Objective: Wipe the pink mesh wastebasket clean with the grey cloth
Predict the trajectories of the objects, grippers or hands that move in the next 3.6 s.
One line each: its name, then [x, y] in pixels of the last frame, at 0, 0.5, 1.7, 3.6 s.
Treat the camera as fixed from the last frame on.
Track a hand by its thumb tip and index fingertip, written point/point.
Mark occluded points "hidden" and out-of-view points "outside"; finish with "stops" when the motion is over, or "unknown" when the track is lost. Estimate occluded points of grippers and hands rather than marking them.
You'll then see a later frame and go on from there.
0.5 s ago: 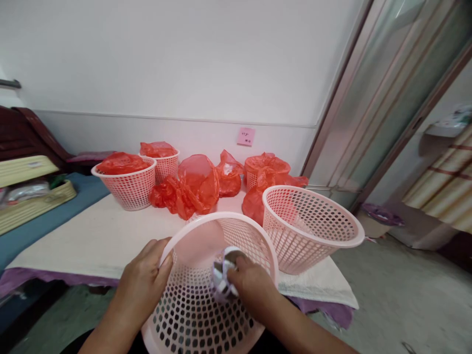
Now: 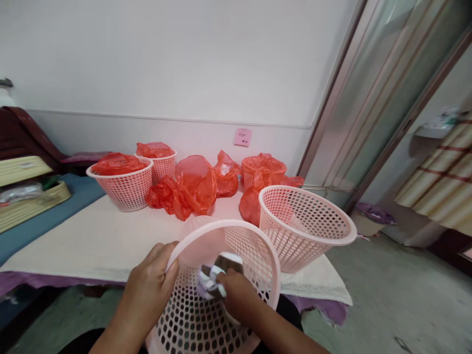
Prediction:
grey and white striped cloth: [218, 275] [225, 242] [178, 301] [179, 303]
left hand: [176, 257]/[182, 247] [176, 253]/[181, 245] [149, 268]/[158, 270] [161, 276]/[169, 264]
right hand: [224, 296]/[214, 286] [228, 234]/[229, 235] [185, 328]/[170, 313] [179, 314]/[168, 302]

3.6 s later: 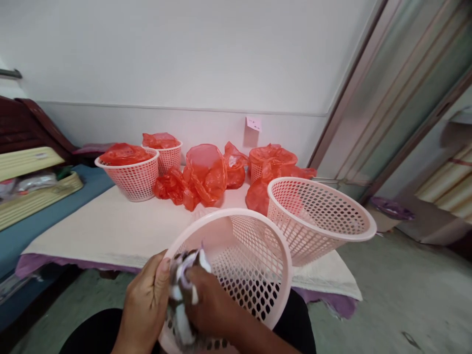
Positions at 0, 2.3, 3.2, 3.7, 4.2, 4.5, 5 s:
pink mesh wastebasket: [227, 275] [200, 268] [199, 259] [193, 264] [192, 249] [188, 248] [185, 257]
grey and white striped cloth: [186, 290] [187, 274] [170, 286] [192, 252] [188, 289] [183, 282] [165, 304]
left hand: [167, 265]/[175, 253] [169, 259]/[173, 253] [156, 269]/[162, 252] [158, 260]/[168, 242] [166, 224]/[174, 217] [171, 220]/[177, 215] [176, 217]/[179, 216]
right hand: [186, 300]/[175, 289] [189, 302]/[183, 287] [153, 318]/[152, 277] [194, 264]/[192, 259] [186, 310]/[182, 294] [181, 298]/[180, 286] [162, 319]/[161, 308]

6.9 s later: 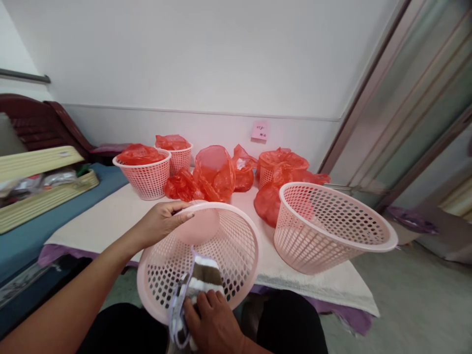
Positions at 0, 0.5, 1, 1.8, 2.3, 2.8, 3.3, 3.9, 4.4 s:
pink mesh wastebasket: [199, 258] [201, 253] [207, 260] [211, 261] [210, 253] [225, 243] [199, 247] [212, 276] [209, 274]
grey and white striped cloth: [195, 293] [190, 287] [166, 302] [207, 242] [192, 281] [194, 254] [216, 247] [203, 261] [222, 248]
left hand: [194, 212]/[201, 204] [200, 211]/[199, 203] [170, 238]/[174, 227] [207, 225]/[206, 230] [201, 211]/[199, 218] [189, 241]/[187, 232] [194, 305]/[180, 266] [176, 262]/[183, 248] [179, 237]/[185, 230]
right hand: [190, 318]/[185, 300] [188, 308]/[186, 296] [165, 335]/[161, 307] [204, 255]/[200, 248] [183, 346]/[184, 288] [183, 276]/[189, 253] [201, 241]/[215, 228] [203, 278]/[200, 268] [226, 258]/[224, 255]

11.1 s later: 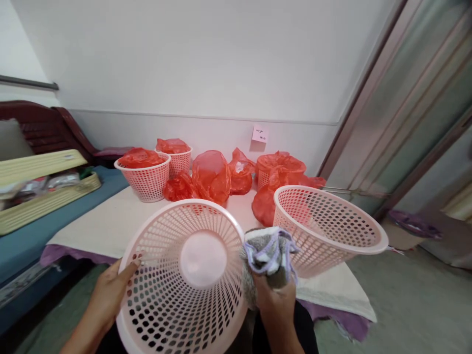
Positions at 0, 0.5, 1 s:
pink mesh wastebasket: [184, 275] [172, 286] hidden
grey and white striped cloth: [268, 258] [244, 260] [233, 263]
left hand: [143, 259]/[140, 254] [133, 276]/[128, 269] unknown
right hand: [259, 256]/[265, 246] [237, 271]/[235, 263] [229, 280]/[224, 262]

